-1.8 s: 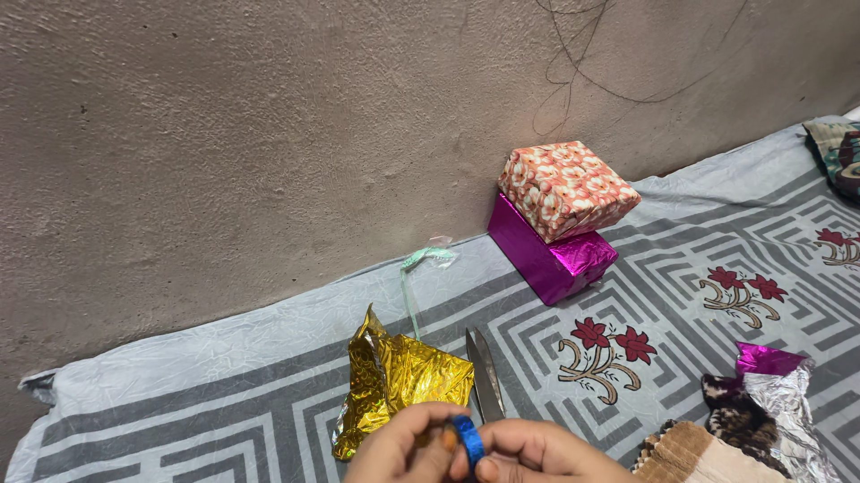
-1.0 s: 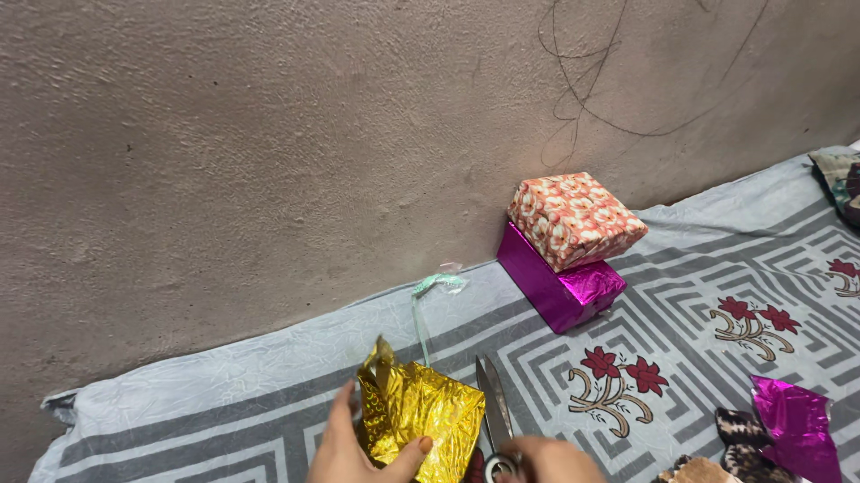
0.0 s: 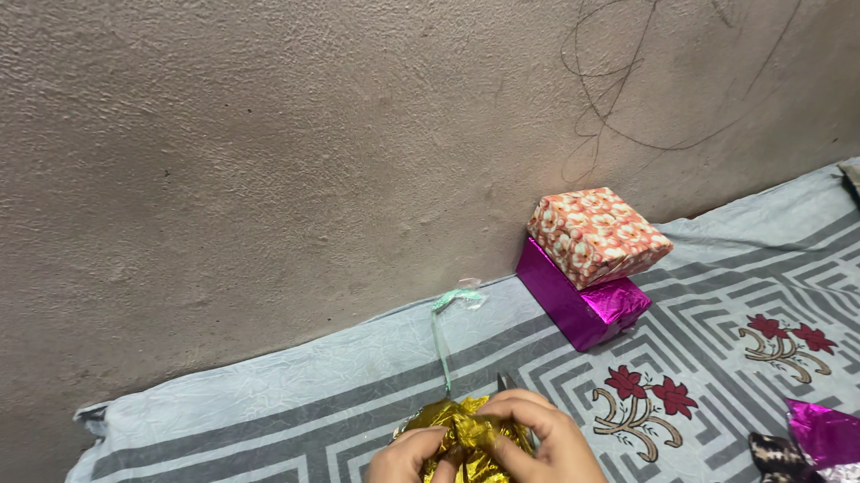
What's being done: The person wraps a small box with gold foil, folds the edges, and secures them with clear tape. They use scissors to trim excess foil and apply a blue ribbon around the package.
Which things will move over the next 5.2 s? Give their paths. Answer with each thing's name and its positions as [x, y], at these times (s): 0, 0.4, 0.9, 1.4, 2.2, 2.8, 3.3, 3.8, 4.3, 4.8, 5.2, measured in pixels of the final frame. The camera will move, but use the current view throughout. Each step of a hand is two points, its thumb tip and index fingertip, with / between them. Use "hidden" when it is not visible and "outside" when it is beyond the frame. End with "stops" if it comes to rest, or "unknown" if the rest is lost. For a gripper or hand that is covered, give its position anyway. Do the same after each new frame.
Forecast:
gold foil-wrapped box: [464, 443] [479, 452] [463, 465] [480, 446] [478, 430] [495, 447] [503, 472] [507, 467] [506, 472] [461, 444] [461, 444]
roll of shiny blue tape: hidden hidden hidden hidden hidden hidden hidden hidden [536, 463] [494, 447] [489, 470]
left hand: [445, 463]/[455, 430] [444, 456]/[449, 424] [428, 457]/[446, 420] [428, 451]/[448, 411] outside/[465, 434] outside/[481, 451] outside outside outside [478, 481]/[471, 455] outside/[487, 427]
right hand: [491, 439]/[480, 416] [495, 419]/[488, 386] [492, 470]/[482, 449] [488, 482]/[494, 472] [480, 440]/[494, 441] [519, 457]/[516, 426] outside outside [545, 476]/[537, 451] [507, 460]/[495, 463] [499, 444]/[500, 478]

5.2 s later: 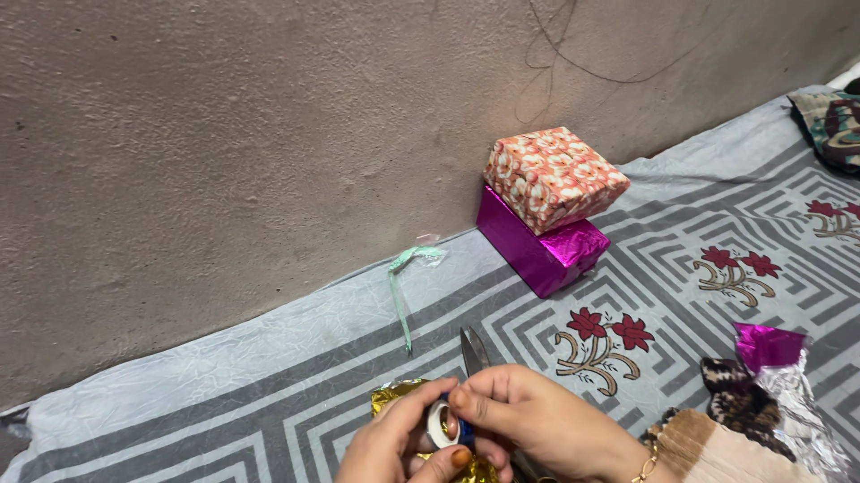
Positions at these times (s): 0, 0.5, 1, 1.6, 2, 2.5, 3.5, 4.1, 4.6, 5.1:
roll of shiny blue tape: [450, 424] [444, 404] [435, 407] [414, 404] [421, 415] [417, 419] [414, 433] [411, 431] [409, 420] [427, 432]
left hand: [456, 446]/[448, 381] [447, 430]/[436, 376] [442, 413]/[427, 380] [429, 407]/[419, 382] [410, 395]/[416, 390] [386, 387]/[422, 398] [392, 384]/[420, 410] [391, 383]/[418, 402] [407, 393]/[416, 393] [409, 394]/[421, 407]
right hand: [456, 398]/[459, 431] [470, 402]/[447, 413] [456, 418]/[434, 421] [442, 435]/[416, 433] [440, 430]/[427, 431] [439, 439]/[416, 431] [434, 439]/[416, 429] [434, 438]/[417, 429] [432, 439]/[416, 444] [450, 432]/[438, 442]

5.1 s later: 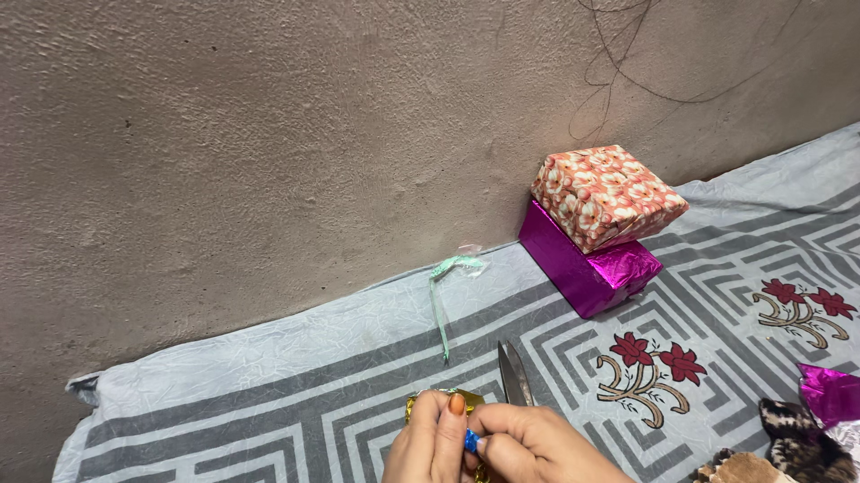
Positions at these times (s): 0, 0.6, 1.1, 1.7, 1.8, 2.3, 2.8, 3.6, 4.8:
roll of shiny blue tape: [468, 440] [473, 438] [468, 436] [474, 437] [477, 438] [474, 434] [466, 431] [462, 440] outside
left hand: [451, 400]/[461, 414] [452, 400]/[461, 412] [448, 398]/[459, 410] [458, 403]/[466, 410] [459, 405]/[465, 408] [452, 398]/[460, 409] [449, 394]/[456, 407] [453, 400]/[457, 411] [470, 480]/[461, 424]
right hand: [491, 442]/[478, 452] [487, 444]/[471, 454] [484, 447]/[464, 450] [495, 440]/[475, 452] [497, 439]/[475, 450] [507, 448]/[479, 418] [493, 435]/[494, 430] [513, 399]/[520, 389] [490, 426]/[496, 413]

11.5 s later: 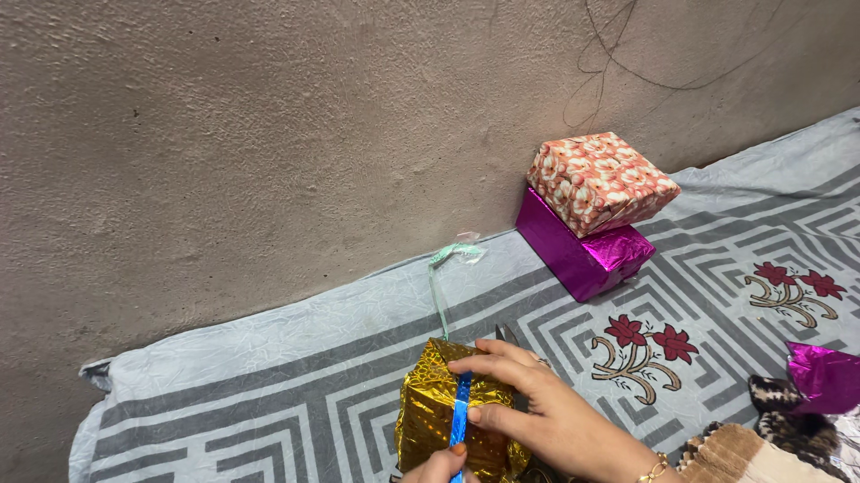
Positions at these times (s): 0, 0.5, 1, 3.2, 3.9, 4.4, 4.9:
gold foil-wrapped box: [450, 413] [448, 412] [455, 410] [459, 410] [462, 406] [463, 393] [483, 407]
right hand: [476, 416]/[455, 367] [475, 416]/[453, 367] [483, 397]/[461, 363] [485, 374]/[468, 344] [478, 375]/[477, 342] [509, 349]/[496, 347] [529, 335]/[509, 348]

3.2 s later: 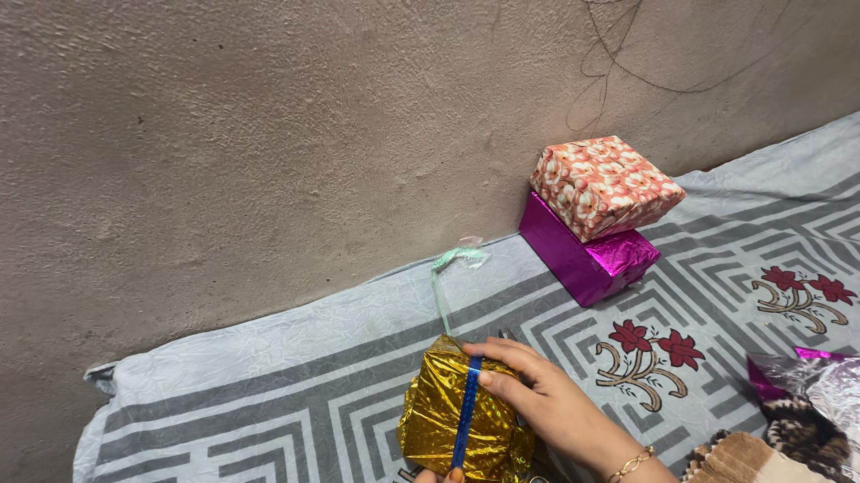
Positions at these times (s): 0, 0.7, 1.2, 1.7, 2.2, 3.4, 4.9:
gold foil-wrapped box: [461, 416] [464, 412] [466, 399] [486, 413] [459, 418] [450, 418] [448, 414]
roll of shiny blue tape: hidden hidden hidden [444, 432] [410, 368] stops
right hand: [488, 380]/[470, 350] [480, 381]/[480, 347] [511, 354]/[498, 353] [532, 340]/[511, 353] [508, 400]/[499, 401] [472, 433]/[482, 419] [490, 472]/[498, 417]

